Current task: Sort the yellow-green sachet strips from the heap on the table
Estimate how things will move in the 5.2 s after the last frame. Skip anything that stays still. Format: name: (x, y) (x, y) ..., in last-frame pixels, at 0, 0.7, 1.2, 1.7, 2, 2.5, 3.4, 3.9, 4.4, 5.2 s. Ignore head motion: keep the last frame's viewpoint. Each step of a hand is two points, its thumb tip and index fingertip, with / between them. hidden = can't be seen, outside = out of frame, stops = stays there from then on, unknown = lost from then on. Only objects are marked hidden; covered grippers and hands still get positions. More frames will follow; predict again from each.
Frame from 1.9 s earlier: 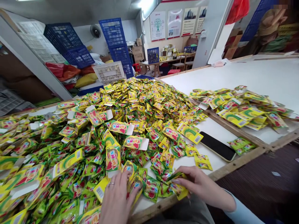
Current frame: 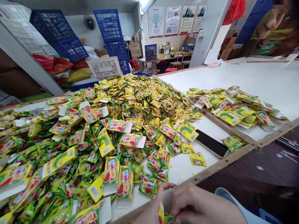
yellow-green carton: (132, 140) (132, 140) (132, 140) (131, 145) (134, 148) (155, 188) (161, 195) (164, 200) hidden hidden
yellow and green sachets: hidden (163, 154) (154, 161) (170, 164) (178, 162) (161, 174) (169, 190) hidden hidden hidden
left hand: outside/(174, 184) (153, 165)/(151, 161) (150, 165)/(152, 159) (134, 144)/(138, 136) (138, 152)/(137, 146) (169, 196)/(156, 158) unknown
right hand: outside (163, 156)/(167, 153) (157, 166)/(161, 160) (170, 167)/(170, 165) (178, 162)/(176, 156) (164, 179)/(159, 178) (165, 190)/(166, 192) (171, 198)/(171, 202) (186, 130)/(187, 128) (158, 169)/(157, 160)

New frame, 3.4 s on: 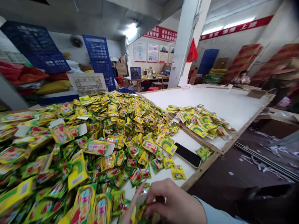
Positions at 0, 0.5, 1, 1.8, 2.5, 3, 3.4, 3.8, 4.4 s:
yellow-green carton: (102, 210) (102, 210) (102, 210) (102, 210) (94, 220) (126, 219) (128, 210) (131, 210) (180, 140)
yellow and green sachets: hidden hidden hidden (133, 187) (158, 181) (135, 183) (140, 192) (135, 204) hidden
right hand: (144, 213)/(146, 215) (150, 221)/outside (166, 145)/(166, 143) (138, 189)/(138, 180) (158, 184)/(158, 185) (137, 185)/(138, 178) (138, 198)/(136, 200) (146, 200)/(137, 201) (187, 145)/(184, 145)

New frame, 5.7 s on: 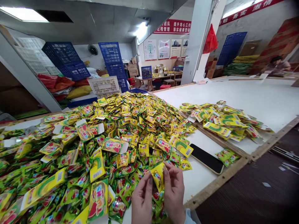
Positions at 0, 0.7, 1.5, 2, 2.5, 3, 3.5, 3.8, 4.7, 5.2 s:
yellow-green carton: (164, 146) (164, 146) (147, 162) (153, 194) (132, 212) (156, 220) (169, 217) (212, 131) hidden hidden
yellow and green sachets: (158, 176) (188, 176) (188, 176) (154, 171) (123, 198) (154, 205) hidden hidden hidden hidden
yellow and green sachets: hidden hidden hidden hidden hidden hidden hidden hidden (171, 166) (193, 173)
left hand: (151, 180)/(150, 173) (153, 151)/(157, 146) (161, 165)/(153, 158) (162, 203)/(161, 194) outside/(140, 202) outside/(168, 206) outside/(186, 206) (179, 185)/(178, 165) (164, 163)/(170, 161) (178, 140)/(173, 139)
right hand: (165, 172)/(166, 176) (188, 172)/(182, 171) (191, 173)/(183, 166) (157, 175)/(154, 171) (134, 196)/(124, 199) (159, 208)/(156, 202) outside (219, 138)/(215, 137) (176, 162)/(175, 165) (191, 171)/(189, 173)

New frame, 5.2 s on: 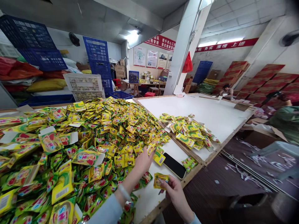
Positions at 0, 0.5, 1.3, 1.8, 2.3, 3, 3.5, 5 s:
yellow-green carton: (157, 156) (150, 172) (127, 217) outside (167, 155) hidden hidden hidden
yellow-green carton: (89, 158) (89, 158) (89, 158) (89, 158) (89, 158) (89, 158) (89, 158) (120, 219)
yellow and green sachets: (161, 181) (161, 188) (132, 200) (123, 222) hidden hidden hidden hidden
yellow and green sachets: hidden hidden hidden hidden hidden (137, 170) (134, 174) (126, 188)
right hand: (159, 180)/(158, 181) (165, 186)/(161, 179) (134, 205)/(128, 206) (130, 222)/outside (169, 159)/(167, 159) (139, 171)/(140, 170) (135, 172)/(139, 172) (123, 196)/(124, 191)

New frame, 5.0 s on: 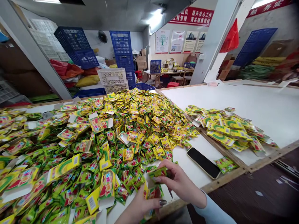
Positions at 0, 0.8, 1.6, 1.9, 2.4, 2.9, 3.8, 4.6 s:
yellow-green carton: (151, 196) (166, 205) hidden hidden hidden hidden hidden hidden
yellow-green carton: (105, 157) (105, 157) (105, 157) (105, 157) (105, 157) (104, 155) (144, 189) (158, 205)
yellow and green sachets: hidden hidden (160, 156) (148, 172) (148, 175) (164, 173) (148, 170) hidden
left hand: (165, 203)/(163, 192) outside/(172, 186) (137, 183)/(136, 180) (139, 172)/(138, 173) (142, 177)/(143, 172) (111, 156)/(100, 149) (155, 200)/(155, 190) outside/(173, 190)
right hand: (156, 179)/(156, 175) (178, 194)/(176, 197) (162, 150)/(160, 150) (158, 164)/(155, 165) (150, 178)/(148, 169) (164, 174)/(162, 173) (150, 172)/(147, 169) (166, 214)/(160, 214)

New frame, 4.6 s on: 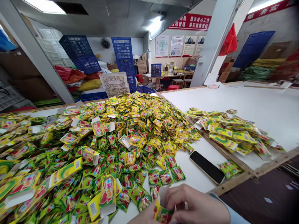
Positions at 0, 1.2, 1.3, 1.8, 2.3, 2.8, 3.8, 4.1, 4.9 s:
yellow-green carton: (108, 192) (108, 192) (108, 192) (108, 199) (110, 169) (141, 193) (176, 167) hidden hidden
yellow-green carton: (94, 207) (94, 207) (94, 207) (99, 204) (104, 200) stops
green sachets: hidden (151, 172) (149, 170) (172, 176) (173, 173) (152, 165) hidden hidden hidden
left hand: outside/(177, 196) (145, 177)/(147, 172) (147, 179)/(149, 174) (107, 194)/(118, 187) (112, 175)/(110, 161) (150, 194)/(149, 183) (163, 211)/(158, 177) (154, 167)/(151, 154) (152, 176)/(146, 168)
right hand: (170, 222)/(163, 222) (154, 166)/(155, 168) (152, 170)/(153, 161) (176, 172)/(171, 174) (170, 172)/(174, 177) (151, 168)/(153, 166) (185, 166)/(185, 172) (180, 149)/(179, 144) (169, 164)/(167, 166)

